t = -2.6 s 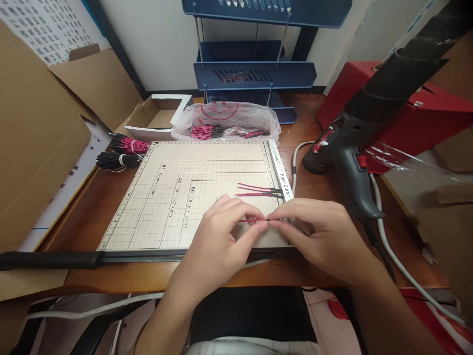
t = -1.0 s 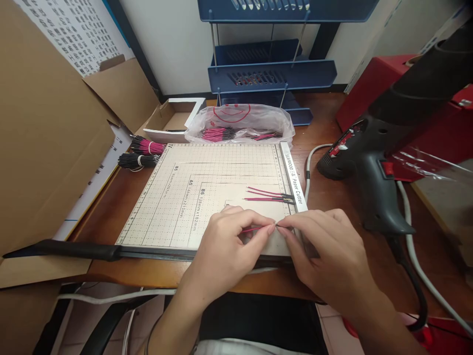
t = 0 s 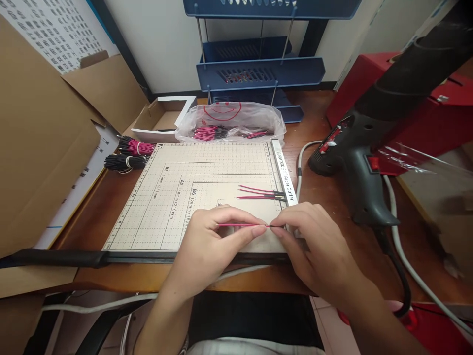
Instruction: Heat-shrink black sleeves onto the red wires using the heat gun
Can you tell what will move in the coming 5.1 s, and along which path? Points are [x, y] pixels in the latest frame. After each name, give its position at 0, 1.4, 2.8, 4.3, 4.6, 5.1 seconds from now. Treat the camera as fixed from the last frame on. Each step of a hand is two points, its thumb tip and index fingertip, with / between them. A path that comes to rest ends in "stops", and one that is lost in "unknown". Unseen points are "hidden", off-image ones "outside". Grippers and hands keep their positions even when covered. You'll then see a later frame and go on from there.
red wire with black sleeve: [250, 225] [252, 223] [252, 218] [255, 215] [257, 216] [251, 217]
left hand: [265, 227]/[267, 228] [264, 222]/[272, 233] [259, 216]/[265, 231] [237, 197]/[242, 212] [237, 196]/[241, 211] [233, 196]/[238, 209]
right hand: [278, 227]/[275, 229] [278, 229]/[271, 229] [277, 228]/[268, 227] [279, 226]/[280, 236] [276, 228]/[277, 237] [274, 229]/[276, 239]

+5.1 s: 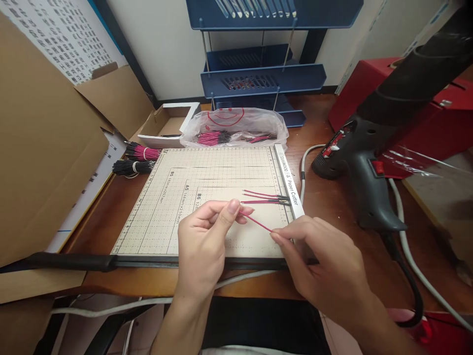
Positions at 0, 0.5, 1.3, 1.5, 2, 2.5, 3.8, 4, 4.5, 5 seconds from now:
red wire with black sleeve: [258, 223] [266, 216] [256, 217] stops
red wire with black sleeve: [264, 203] [264, 203] [263, 200] [253, 206] [240, 211] [240, 211] [239, 216] [233, 216] [230, 217] [233, 213]
left hand: [238, 201]/[243, 213] [243, 214]/[244, 204] [250, 216]/[251, 219] [256, 213]/[260, 211] [244, 209]/[252, 213] [244, 210]/[253, 215] [225, 197]/[230, 203] [219, 196]/[224, 202] [215, 196]/[219, 200] [211, 194]/[221, 197]
right hand: [279, 233]/[282, 244] [283, 211]/[278, 212] [288, 199]/[287, 204] [282, 205]/[279, 209] [264, 218]/[255, 214] [264, 222]/[255, 220] [261, 226]/[259, 239] [254, 229]/[253, 244] [252, 227]/[251, 242] [255, 223]/[250, 233]

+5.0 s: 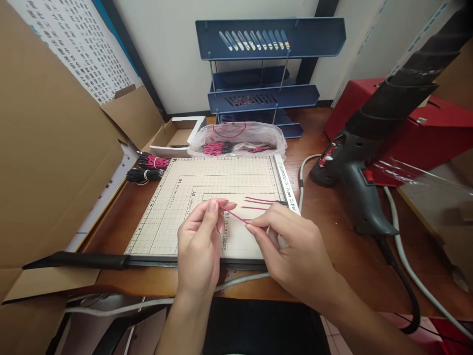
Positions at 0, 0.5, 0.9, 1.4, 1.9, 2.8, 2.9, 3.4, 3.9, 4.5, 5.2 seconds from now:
red wire with black sleeve: [236, 216] [240, 213] [253, 205] [266, 217] stops
red wire with black sleeve: [261, 208] [261, 208] [261, 208] [261, 208] [265, 204] [244, 208] [242, 208] [244, 208] [245, 210] stops
left hand: [217, 198]/[226, 201] [220, 199]/[228, 202] [220, 199]/[226, 191] [249, 213]/[252, 208] [253, 212]/[256, 217] [248, 208]/[255, 212] [246, 207]/[253, 211] [250, 208]/[256, 211] [252, 210]/[251, 206] [252, 210]/[255, 217] [239, 204]/[236, 207]
right hand: [256, 225]/[251, 234] [258, 221]/[255, 228] [272, 211]/[268, 215] [281, 207]/[278, 209] [281, 203]/[279, 208] [264, 219]/[261, 222] [266, 220]/[263, 223] [265, 217]/[253, 216] [260, 219]/[254, 226] [261, 221]/[260, 231] [255, 225]/[257, 240]

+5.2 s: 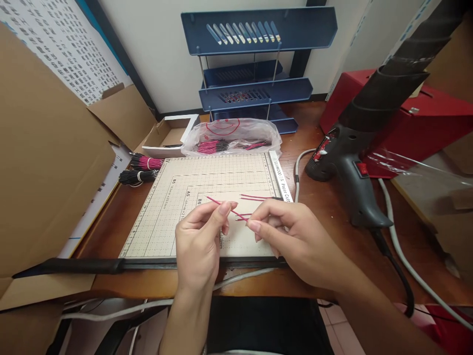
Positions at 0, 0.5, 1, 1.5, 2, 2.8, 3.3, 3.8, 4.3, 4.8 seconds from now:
red wire with black sleeve: [234, 211] [236, 208] [240, 211] [259, 202] [260, 210] stops
red wire with black sleeve: [259, 199] [259, 199] [259, 199] [259, 199] [263, 201] [251, 203] [247, 205] [254, 200] [256, 209] [256, 209]
red wire with black sleeve: [259, 197] [259, 197] [259, 197] [259, 197] [259, 197] [259, 197] [259, 197] [259, 197] [259, 197] [245, 203]
left hand: [231, 203]/[229, 206] [206, 193]/[209, 197] [222, 197]/[227, 204] [230, 197]/[234, 191] [245, 208]/[249, 199] [249, 196]/[247, 200] [244, 195]/[246, 207] [236, 194]/[232, 195] [238, 197]/[238, 200] [245, 197]/[249, 201]
right hand: [249, 223]/[252, 238] [252, 215]/[257, 228] [253, 217]/[255, 231] [276, 207]/[277, 214] [282, 196]/[279, 200] [264, 205]/[263, 210] [261, 204]/[259, 214] [272, 202]/[271, 209] [277, 195]/[274, 196] [262, 202]/[260, 207]

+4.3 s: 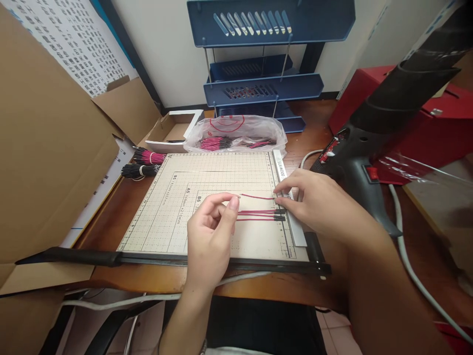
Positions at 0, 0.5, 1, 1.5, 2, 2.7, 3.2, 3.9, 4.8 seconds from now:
red wire with black sleeve: [260, 198] [245, 204] [243, 204] [243, 203] [237, 203] [236, 204] [236, 206] [244, 204] [266, 206]
left hand: [237, 198]/[238, 200] [245, 198]/[249, 202] [236, 197]/[239, 205] [230, 195]/[237, 202] [225, 190]/[234, 203] [221, 191]/[232, 207] [219, 193]/[224, 211] [221, 193]/[228, 205] [282, 241]/[270, 206]
right hand: [279, 197]/[275, 198] [262, 204]/[260, 208] [258, 208]/[258, 216] [259, 206]/[260, 214] [251, 208]/[252, 217] [250, 209]/[251, 217] [250, 213]/[251, 220] [258, 206]/[256, 213] [284, 203]/[280, 207]

